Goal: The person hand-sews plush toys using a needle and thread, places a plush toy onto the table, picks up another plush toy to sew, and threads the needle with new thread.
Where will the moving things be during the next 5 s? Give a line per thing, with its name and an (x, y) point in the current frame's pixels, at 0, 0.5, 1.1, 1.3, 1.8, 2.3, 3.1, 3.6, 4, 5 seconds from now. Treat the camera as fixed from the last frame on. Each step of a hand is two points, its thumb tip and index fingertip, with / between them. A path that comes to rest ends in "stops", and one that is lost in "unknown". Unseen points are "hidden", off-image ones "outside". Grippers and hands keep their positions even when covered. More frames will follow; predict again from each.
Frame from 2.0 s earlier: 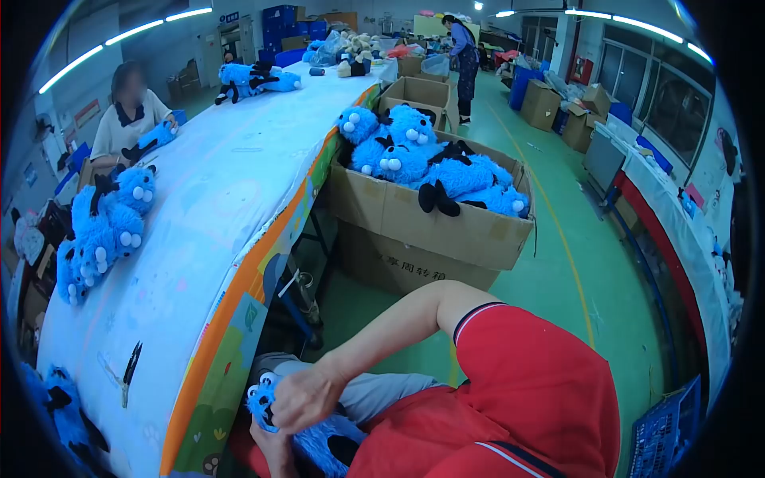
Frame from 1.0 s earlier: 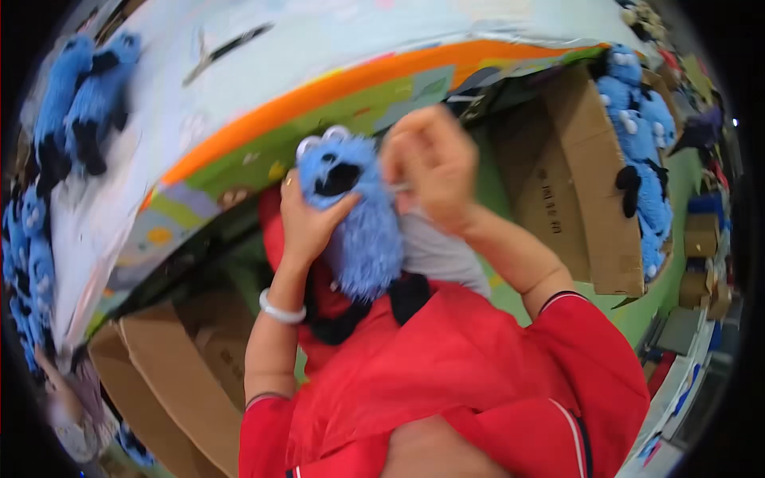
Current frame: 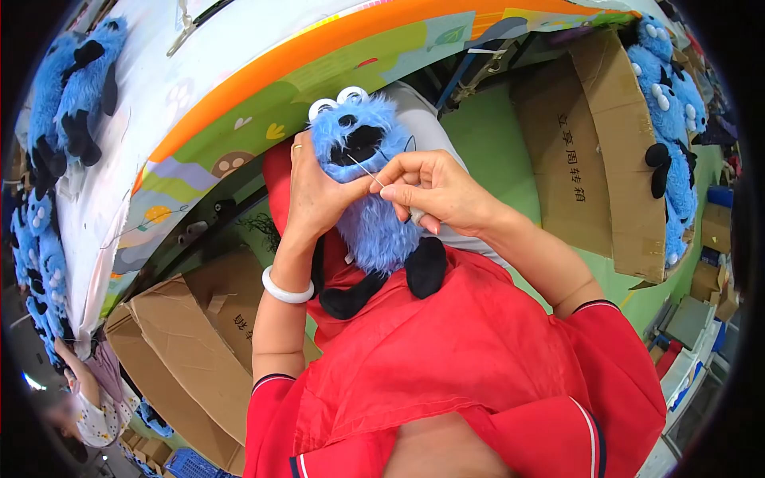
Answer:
blue furry plush toy: (371, 197) (370, 200) (382, 216) (387, 214) (394, 209) (394, 217) (394, 211) (395, 219) (397, 223) (377, 194)
long sewing needle: (365, 170) (371, 182) (397, 230) hidden hidden hidden hidden hidden hidden hidden
black sewing thread: (409, 143) (414, 151) (435, 176) (440, 180) hidden hidden hidden hidden hidden (417, 193)
left hand: (380, 181)/(337, 131) (387, 181)/(337, 135) (374, 196)/(350, 170) (359, 163)/(362, 175) (363, 157)/(373, 186) (357, 160)/(371, 180) (372, 187)/(367, 159) (372, 177)/(359, 143) (371, 192)/(367, 151) (354, 167)/(349, 131)
right hand: (384, 193)/(382, 196) (384, 207)/(371, 198) (403, 238)/(408, 226) (409, 244)/(414, 232) (413, 232)/(424, 222) (413, 237)/(424, 224) (424, 209)/(438, 194) (415, 153)/(420, 140) (378, 147)/(383, 149) (367, 102)/(371, 100)

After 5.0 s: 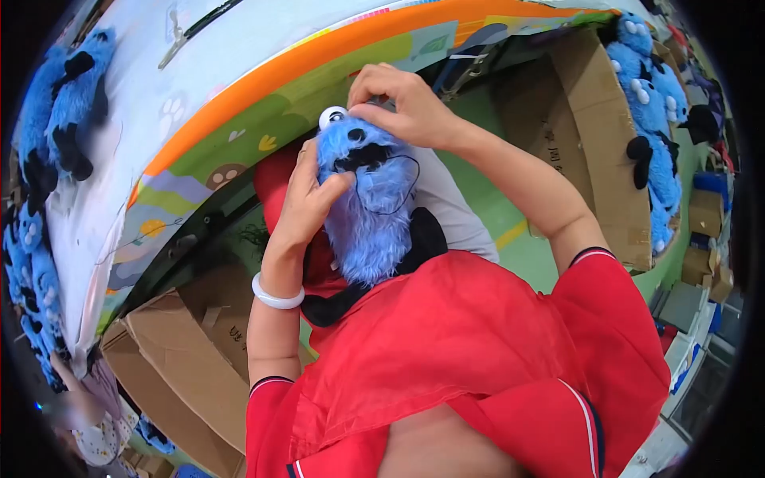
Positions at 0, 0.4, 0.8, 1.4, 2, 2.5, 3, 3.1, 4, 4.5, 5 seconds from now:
blue furry plush toy: (368, 201) (376, 192) (376, 191) (380, 205) (387, 209) (384, 207) (375, 205) (373, 204) (369, 203) (359, 217) (357, 206)
long sewing needle: hidden (352, 69) hidden hidden (384, 92) (377, 130) (367, 145) (366, 148) (348, 177) (414, 132) (572, 49)
black sewing thread: (406, 197) (415, 166) (398, 197) (402, 68) (383, 114) (389, 131) hidden hidden hidden hidden (427, 160)
left hand: (346, 175)/(338, 141) (364, 162)/(354, 139) (384, 173)/(352, 140) (381, 209)/(358, 166) (393, 213)/(368, 164) (389, 203)/(365, 161) (384, 196)/(365, 159) (383, 195)/(367, 159) (370, 184)/(353, 152) (356, 177)/(334, 152) (356, 178)/(331, 155)
right hand: (356, 112)/(360, 111) (363, 110)/(369, 109) (362, 97)/(369, 94) outside (402, 85)/(403, 89) (388, 123)/(389, 123) (383, 123)/(378, 125) (383, 116)/(379, 118) (364, 133)/(356, 133) (340, 184)/(343, 186) (540, 96)/(543, 105)

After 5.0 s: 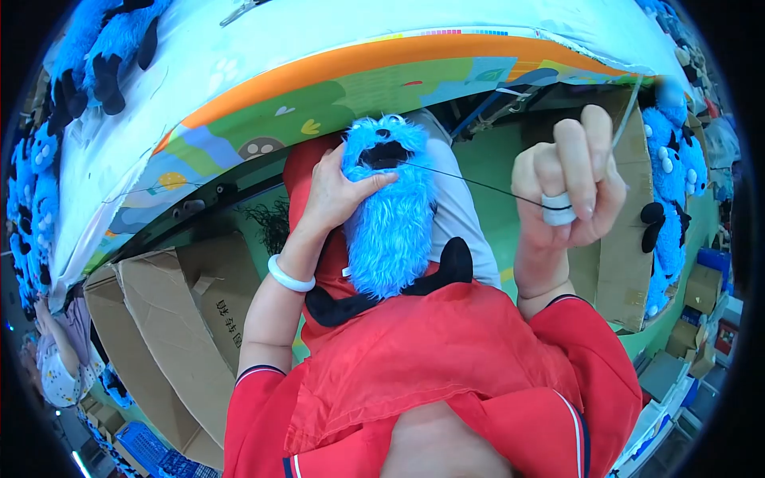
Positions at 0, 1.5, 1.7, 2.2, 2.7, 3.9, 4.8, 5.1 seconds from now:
black thread snips: (251, 5) (251, 5) (251, 5) (251, 5) (251, 5) (358, 152) (227, 16) (227, 16)
long sewing needle: (625, 117) hidden (437, 101) (487, 108) (628, 93) hidden (632, 91) (591, 144)
black sewing thread: (472, 182) hidden (382, 150) (435, 149) hidden (374, 80) hidden hidden
left hand: (391, 182)/(370, 155) (338, 137)/(341, 141) (329, 141)/(332, 141) (358, 169)/(348, 164) (359, 158)/(349, 147) (351, 166)/(332, 162) (277, 79)/(251, 48) (408, 254)/(350, 197)
right hand: (591, 150)/(591, 158) (375, 150)/(377, 147) (423, 132)/(424, 134) (477, 126)/(474, 131) (613, 116)/(609, 124) outside (616, 104)/(609, 106) (575, 157)/(571, 163)

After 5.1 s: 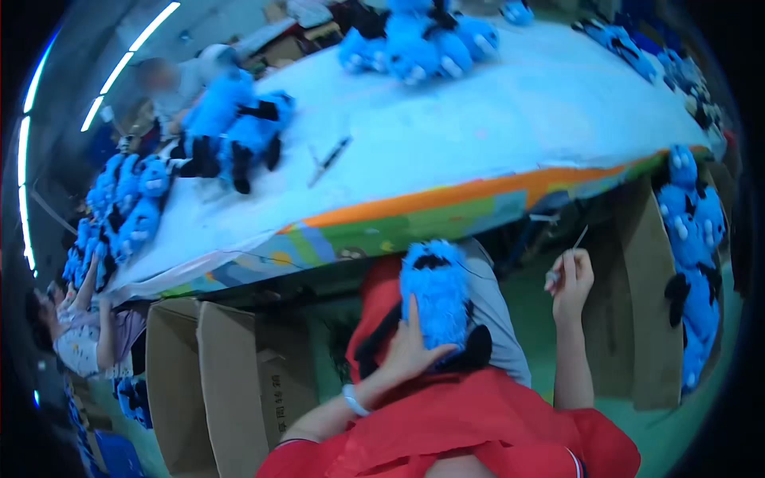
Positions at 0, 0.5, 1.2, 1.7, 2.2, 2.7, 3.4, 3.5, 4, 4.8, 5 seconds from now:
blue furry plush toy: (435, 299) (301, 224) (251, 131) (258, 145) stops
long sewing needle: (580, 239) (568, 248) (538, 186) (469, 181) (369, 180) (377, 170) (392, 177) (395, 178) hidden hidden hidden
left hand: (447, 342)/(410, 297) (307, 287)/(256, 216) (237, 160)/(230, 143) (268, 136)/(336, 134) (326, 238)/(343, 229) (374, 223)/(383, 216) (387, 230)/(388, 230) (373, 238)/(372, 240) (273, 314)/(267, 310) (308, 315)/(317, 312) (350, 342)/(356, 338)
right hand: (568, 253)/(566, 258) (561, 259)/(557, 266) (533, 199)/(531, 205) (505, 193)/(503, 196) (377, 201)/(375, 201) (376, 194)/(377, 194) (398, 197)/(397, 196) (400, 193)/(399, 192) (488, 156)/(488, 153) (413, 212)/(415, 213) (340, 292)/(345, 295)

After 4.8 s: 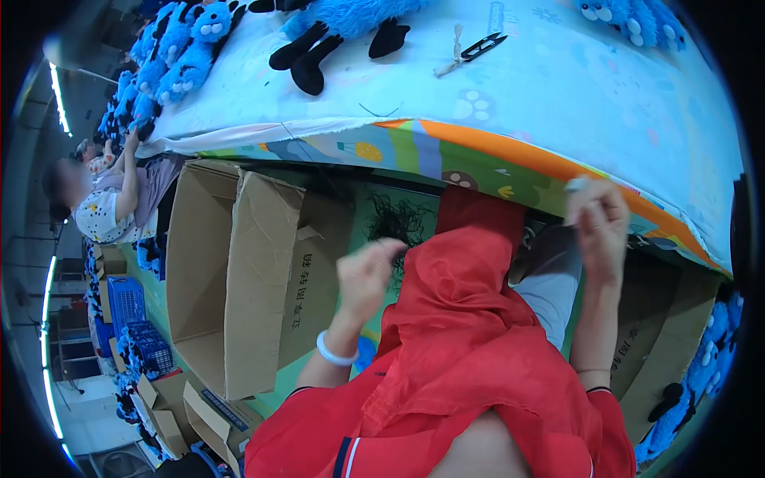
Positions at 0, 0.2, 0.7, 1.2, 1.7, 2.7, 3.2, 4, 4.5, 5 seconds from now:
long sewing needle: hidden hidden (600, 145) (626, 155) (614, 171) (549, 208) (615, 210) (557, 188) (557, 178) (556, 186)
black sewing thread: hidden hidden hidden (598, 200) (535, 163) (508, 152) (533, 163) (528, 159) (544, 169) (547, 179)
left hand: (390, 250)/(402, 249) (434, 311)/(441, 307) (352, 263)/(355, 270) (568, 226)/(579, 218) (529, 220)/(544, 222) (542, 214)/(544, 212) (496, 156)/(510, 154) (527, 172)/(541, 157) (543, 182)/(556, 163) (544, 195)/(561, 173)
right hand: (580, 204)/(583, 208) (460, 270)/(464, 277) (602, 178)/(607, 193) (627, 191)/(627, 206) (595, 195)/(593, 201) (561, 217)/(562, 212) (616, 230)/(615, 221) (573, 204)/(571, 194) (568, 190)/(568, 180) (569, 194)/(566, 183)

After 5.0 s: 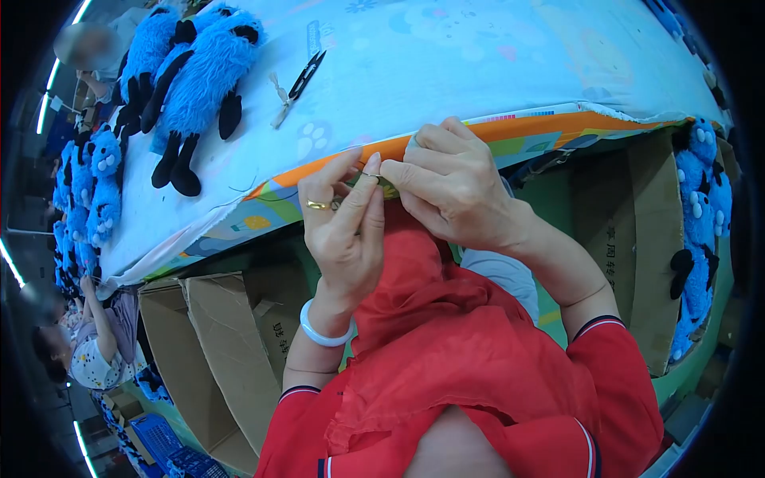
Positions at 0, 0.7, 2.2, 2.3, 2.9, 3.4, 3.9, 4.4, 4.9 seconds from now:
long sewing needle: (381, 177) (373, 167) (305, 17) outside (266, 177) (277, 146) (182, 246) hidden hidden
black sewing thread: (371, 176) hidden (311, 146) (273, 121) (270, 218) (272, 230) (328, 164) (333, 199) hidden
left hand: (379, 190)/(380, 161) (364, 191)/(363, 160) (270, 327)/(266, 344) (251, 346)/(250, 352) (201, 240)/(210, 215) (262, 194)/(275, 192) (216, 239)/(220, 236) (179, 243)/(181, 241) (146, 241)/(151, 241)
right hand: (402, 174)/(387, 168) (385, 174)/(369, 173) (336, 23)/(320, 21) outside (284, 152)/(282, 154) (324, 130)/(324, 122) (463, 111)/(459, 109) (438, 243)/(434, 240) (665, 135)/(662, 130)

